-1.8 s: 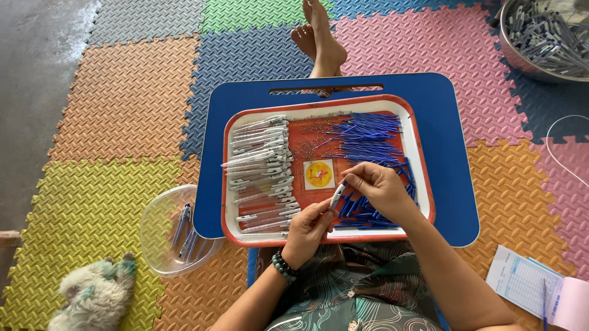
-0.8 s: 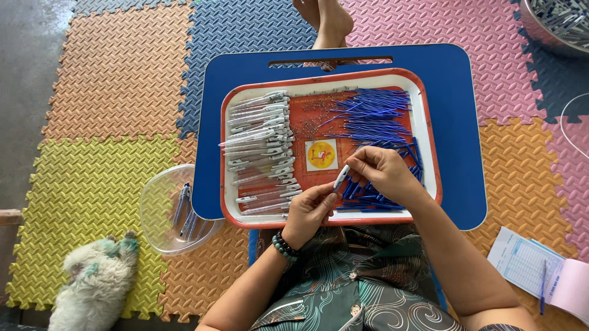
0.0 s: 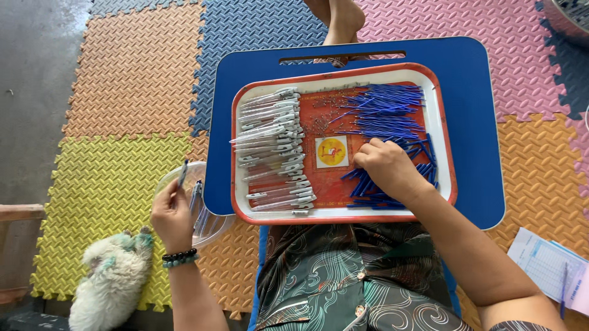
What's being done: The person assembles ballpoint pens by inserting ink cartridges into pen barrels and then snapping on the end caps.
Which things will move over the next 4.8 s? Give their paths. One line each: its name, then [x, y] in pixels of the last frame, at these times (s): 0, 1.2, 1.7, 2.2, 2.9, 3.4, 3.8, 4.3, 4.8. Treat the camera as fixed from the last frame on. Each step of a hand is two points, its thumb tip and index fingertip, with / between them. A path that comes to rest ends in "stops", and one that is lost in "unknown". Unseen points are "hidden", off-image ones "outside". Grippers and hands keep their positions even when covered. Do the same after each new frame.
white pen with blue insert: [181, 177] [193, 219] stops
white pen barrel: hidden [335, 185] [351, 190] [353, 187] [345, 179] stops
thin blue ink cartridge: hidden hidden hidden hidden hidden [378, 141] [375, 153] [374, 187] [405, 168]
left hand: [180, 188]/[177, 181] [339, 191]/[344, 182] [344, 199]/[349, 188] [346, 197]/[352, 187] [339, 191]/[343, 184] stops
right hand: [358, 152]/[363, 165] [386, 168]/[384, 161] [363, 172]/[364, 164] [367, 178]/[369, 170] [386, 164]/[383, 155] [381, 137]/[385, 135] [379, 153]/[379, 149] [379, 192]/[378, 183] [457, 153]/[433, 163]

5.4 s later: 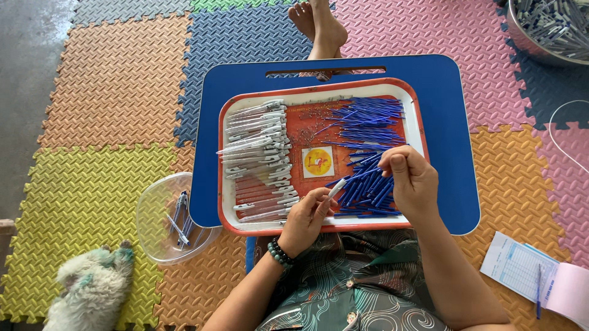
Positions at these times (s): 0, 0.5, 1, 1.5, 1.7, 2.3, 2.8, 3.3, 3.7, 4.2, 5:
white pen barrel: [332, 192] [331, 194] [319, 183] [327, 188] [330, 189] [333, 188] [334, 188] [335, 188] [333, 188] [334, 190] [248, 178]
blue pen end plunger: hidden hidden [333, 184] [348, 169] [349, 171] [353, 166] [352, 170] [347, 173] hidden hidden hidden
left hand: [327, 202]/[333, 193] [326, 202]/[332, 194] [319, 196]/[322, 186] [326, 199]/[327, 188] [328, 200]/[330, 189] [325, 200]/[331, 190] [326, 201]/[333, 191] [326, 201]/[332, 191] [325, 200]/[331, 190] [325, 201]/[331, 191] [239, 195]/[240, 183]
right hand: [396, 153]/[381, 166] [345, 161]/[346, 133] [332, 185]/[334, 179] [345, 170]/[345, 167] [348, 170]/[346, 170] [356, 161]/[351, 152] [356, 162]/[357, 159] [348, 171]/[344, 169] [347, 172]/[343, 171] [347, 174]/[345, 175] [345, 160]/[345, 159]

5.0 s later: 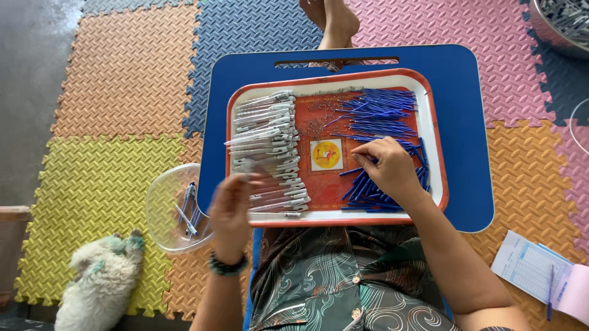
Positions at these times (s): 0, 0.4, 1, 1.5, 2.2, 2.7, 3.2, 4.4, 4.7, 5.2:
white pen barrel: [255, 171] [187, 210] stops
white pen barrel: hidden hidden [277, 213] [342, 200] [343, 199] [341, 196] [339, 194] [345, 200] stops
thin blue ink cartridge: hidden hidden hidden hidden hidden [367, 143] [370, 142] [358, 184] hidden hidden
left hand: [245, 188]/[247, 176] [171, 206]/[151, 195] [280, 206]/[284, 200] [341, 201]/[344, 195] [340, 200]/[344, 193] [343, 201]/[344, 191] [342, 200]/[344, 189] [345, 205]/[349, 196] stops
right hand: [355, 155]/[355, 153] [314, 151]/[313, 151] [342, 186]/[336, 183] [361, 181]/[362, 176] [346, 190]/[345, 187] [379, 144]/[380, 143] [386, 139]/[388, 140] [361, 175]/[360, 169] [360, 168]/[353, 161] [393, 160]/[395, 158]

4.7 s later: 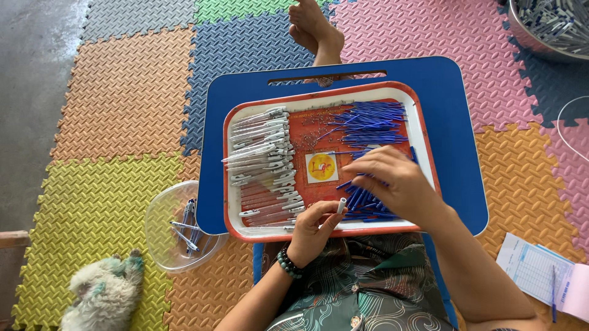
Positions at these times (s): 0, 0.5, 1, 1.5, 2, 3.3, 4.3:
blue pen end plunger: hidden [379, 169] [362, 183] [349, 199] [353, 203] [357, 203] [354, 187]
right hand: [352, 177]/[345, 171] [386, 169]/[388, 166] [372, 186]/[369, 178] [353, 203]/[347, 192] [361, 201]/[351, 196] [363, 198]/[356, 195] [353, 196]/[347, 172]

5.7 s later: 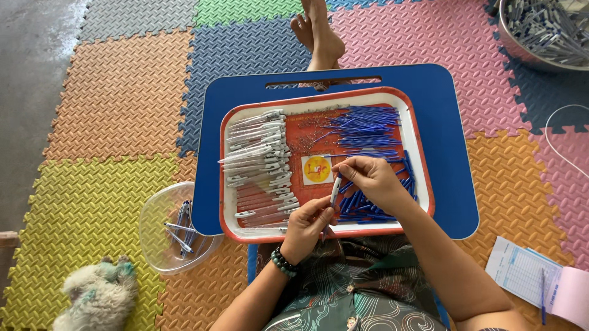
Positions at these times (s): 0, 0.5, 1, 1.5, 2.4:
right hand: [340, 167]/[335, 171] [339, 171]/[333, 175] [338, 174]/[332, 178] [336, 171]/[342, 183] [344, 156]/[346, 158]

